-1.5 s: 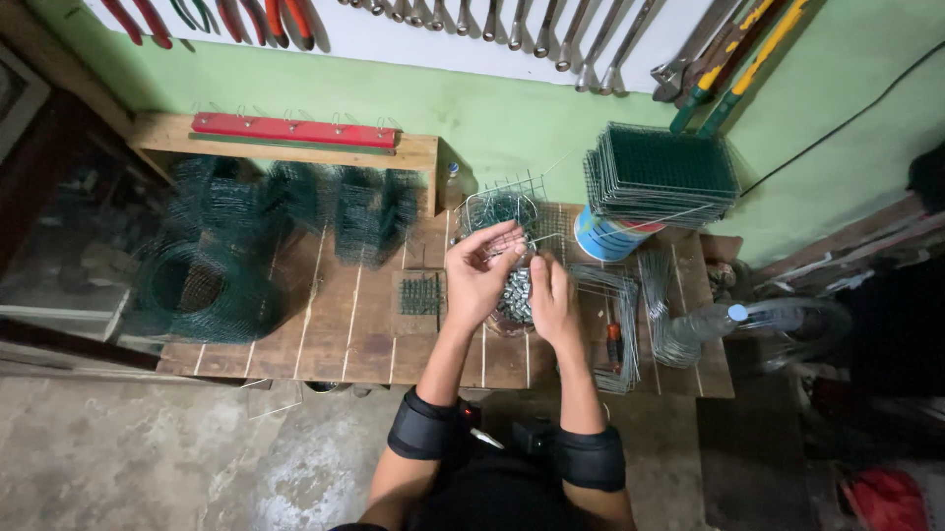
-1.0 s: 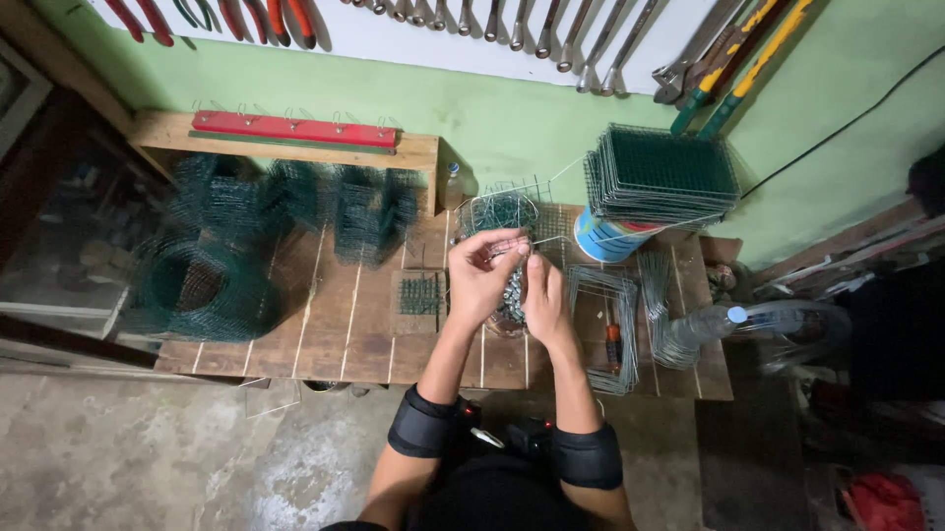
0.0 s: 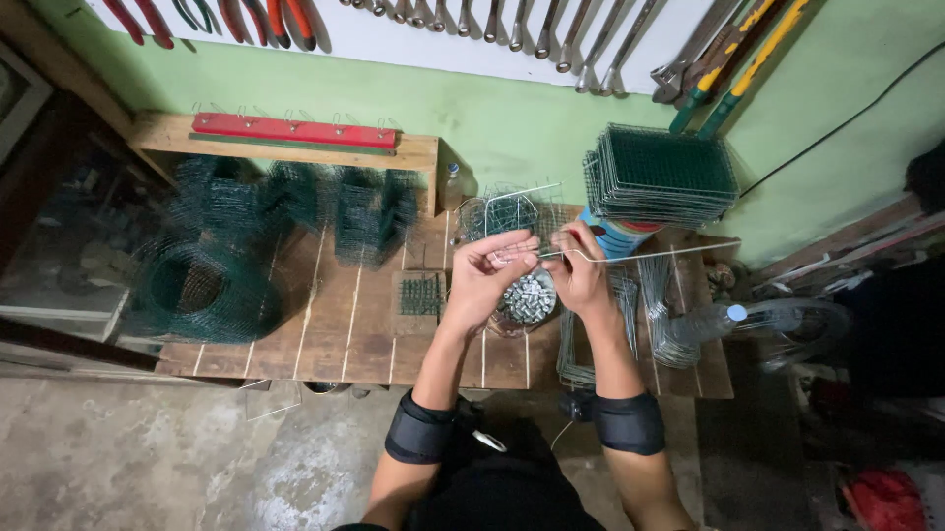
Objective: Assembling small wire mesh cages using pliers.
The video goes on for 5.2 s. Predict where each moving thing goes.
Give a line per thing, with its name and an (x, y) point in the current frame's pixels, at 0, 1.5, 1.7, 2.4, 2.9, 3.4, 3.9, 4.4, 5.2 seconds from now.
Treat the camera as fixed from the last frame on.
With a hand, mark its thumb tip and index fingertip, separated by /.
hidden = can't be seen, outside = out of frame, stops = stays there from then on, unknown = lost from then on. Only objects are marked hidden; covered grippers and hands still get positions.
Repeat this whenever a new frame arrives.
bent wire frame with mesh panel: (524, 223) (514, 209) (517, 207) (529, 220) (530, 218) (528, 220) (522, 217) (548, 241) (575, 205)
red-handled pliers: (558, 252) (540, 255) (539, 256) (563, 239) (561, 249) (560, 250) (562, 258) (604, 254) (633, 257)
left hand: (530, 260)/(528, 232) (522, 248)/(517, 229) (523, 247)/(519, 226) (523, 250)/(529, 228) (529, 253)/(530, 228) (531, 253)/(532, 229) (534, 257)/(526, 233) (532, 263)/(523, 221) (556, 240)/(548, 247)
right hand: (538, 260)/(553, 237) (534, 252)/(530, 255) (534, 251)/(529, 250) (540, 253)/(564, 234) (541, 255)/(557, 239) (542, 263)/(555, 241) (563, 261)/(559, 250) (584, 252)/(585, 259) (615, 251)/(597, 243)

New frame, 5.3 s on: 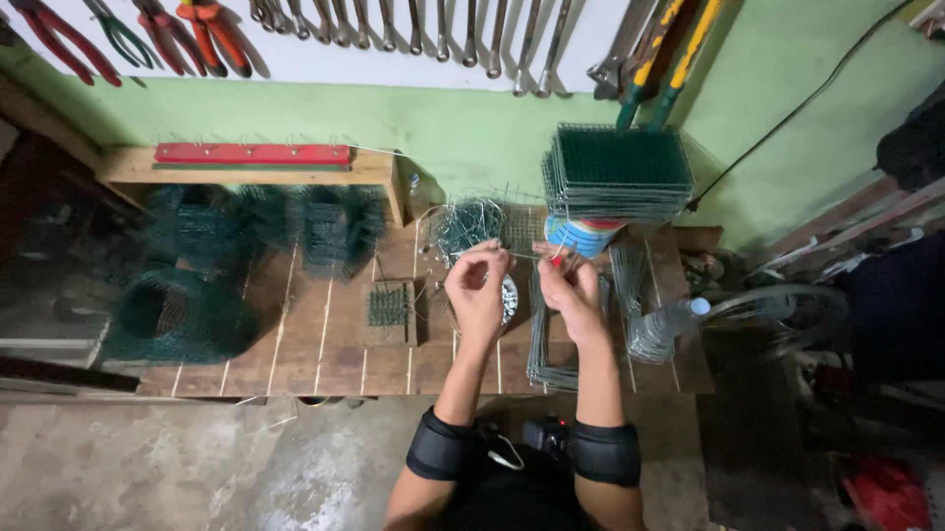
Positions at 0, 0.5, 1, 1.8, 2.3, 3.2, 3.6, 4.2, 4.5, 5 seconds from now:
bent wire frame with mesh panel: (511, 221) (518, 225) (519, 222) (521, 234) (513, 235) (500, 233) stops
red-handled pliers: (564, 265) (574, 264) (572, 268) (579, 280) (579, 276) (576, 282) (550, 277) stops
left hand: (502, 256)/(500, 256) (523, 262)/(519, 240) (520, 258)/(514, 244) (532, 269)/(481, 225) (538, 271)/(508, 229) (518, 268)/(516, 244) (525, 268)/(516, 237) (524, 266)/(513, 240) (525, 266)/(522, 253) (524, 266)/(515, 246)
right hand: (543, 263)/(536, 249) (550, 254)/(549, 260) (536, 267)/(569, 230) (546, 269)/(558, 265) (547, 266)/(561, 267) (584, 259)/(568, 271) (546, 276)/(536, 285) (542, 270)/(536, 293) (544, 269)/(543, 297) (543, 269)/(533, 294)

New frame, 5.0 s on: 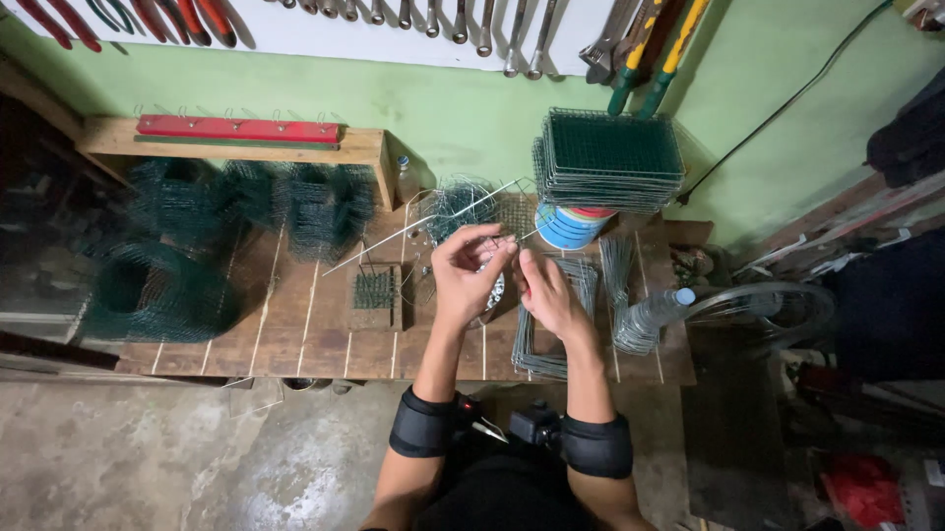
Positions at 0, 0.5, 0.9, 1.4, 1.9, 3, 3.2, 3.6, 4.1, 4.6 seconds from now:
bent wire frame with mesh panel: (484, 215) (486, 232) (486, 219) (499, 230) (499, 226) (498, 228) (507, 231) (509, 234) (515, 232) (521, 230)
red-handled pliers: (529, 264) (525, 263) (529, 260) (538, 258) (537, 266) (542, 257) (548, 251) (552, 256) (549, 267) (557, 279)
left hand: (508, 248)/(499, 228) (503, 252)/(504, 241) (502, 257)/(495, 230) (505, 274)/(504, 238) (508, 268)/(502, 236) (508, 271)/(506, 236) (510, 278)/(511, 242) (515, 281)/(513, 244) (521, 281)/(518, 246) (529, 282)/(517, 225)
right hand: (528, 252)/(518, 278) (526, 252)/(523, 287) (517, 256)/(518, 247) (518, 272)/(526, 249) (522, 267)/(530, 260) (525, 273)/(533, 248) (529, 282)/(534, 254) (530, 283)/(542, 258) (534, 280)/(551, 271) (537, 293)/(548, 268)

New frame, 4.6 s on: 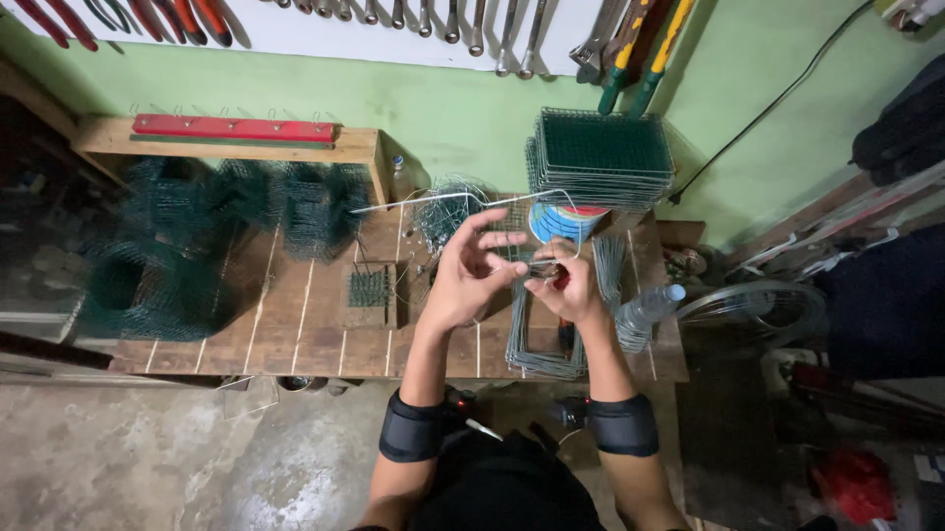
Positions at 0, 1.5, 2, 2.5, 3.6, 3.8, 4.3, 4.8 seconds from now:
bent wire frame with mesh panel: (511, 221) (507, 203) (504, 201) (499, 203) (500, 207) (501, 206) (503, 208) (510, 199)
red-handled pliers: (546, 270) (579, 241) (576, 239) (572, 245) stops
left hand: (518, 270)/(506, 214) (502, 247)/(505, 225) (500, 246)/(500, 227) (493, 239)/(488, 231) (489, 240)/(479, 218) (487, 239)/(481, 221) (479, 236)/(476, 221) (497, 241)/(494, 211)
right hand: (527, 284)/(538, 259) (562, 225)/(555, 240) (559, 224)/(552, 240) (549, 228)/(539, 241) (543, 229)/(537, 244) (545, 229)/(537, 244) (539, 229)/(530, 242) (552, 224)/(542, 238)

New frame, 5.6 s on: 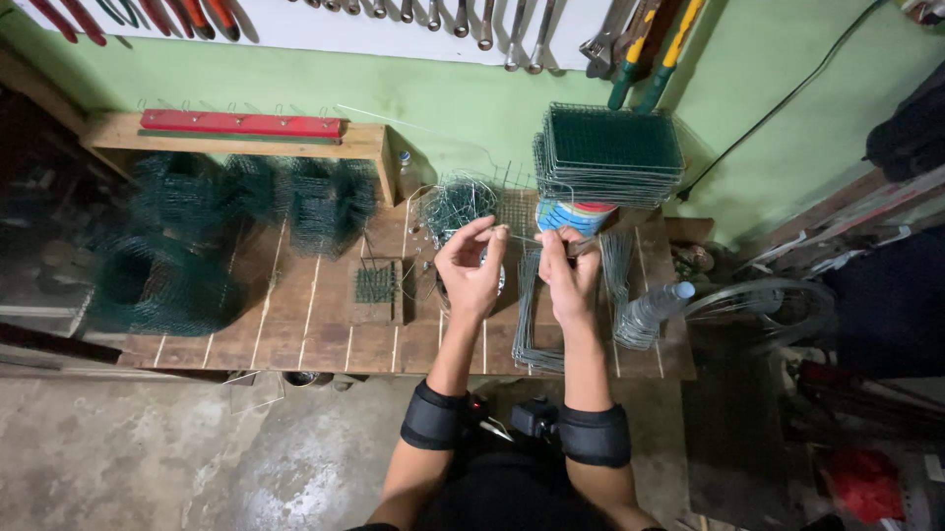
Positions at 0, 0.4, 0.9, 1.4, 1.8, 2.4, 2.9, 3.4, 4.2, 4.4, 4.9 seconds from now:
red-handled pliers: (577, 251) (571, 252) (576, 249) (573, 251) (569, 251) (568, 254) (572, 253) (574, 250) (557, 253) (560, 250) (564, 248)
left hand: (501, 234)/(493, 218) (495, 233)/(487, 223) (516, 251)/(515, 218) (517, 251)/(505, 215) (512, 241)/(506, 222) (506, 241)/(503, 222) (514, 242)/(510, 221) (524, 251)/(517, 216) (519, 246)/(497, 208) stops

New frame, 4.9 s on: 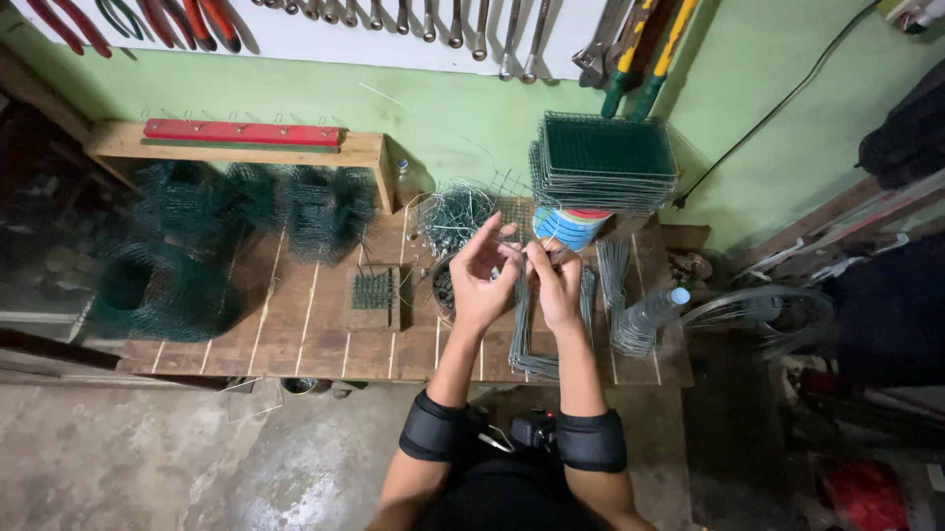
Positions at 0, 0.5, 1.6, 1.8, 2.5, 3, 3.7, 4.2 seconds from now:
bent wire frame with mesh panel: (505, 208) (517, 223) (502, 229) (492, 222) (521, 244) (526, 246) (529, 246) (507, 232)
left hand: (515, 255)/(497, 213) (484, 244)/(462, 209) (503, 248)/(479, 209) (503, 250)/(491, 220) (516, 261)/(515, 234) (522, 268)/(515, 229) (527, 269)/(519, 230) (524, 266)/(505, 232)
right hand: (533, 246)/(535, 267) (549, 240)/(543, 226) (542, 241)/(536, 254) (540, 248)/(527, 250) (528, 276)/(543, 254) (529, 281)/(550, 260) (535, 280)/(560, 263) (537, 273)/(542, 272)

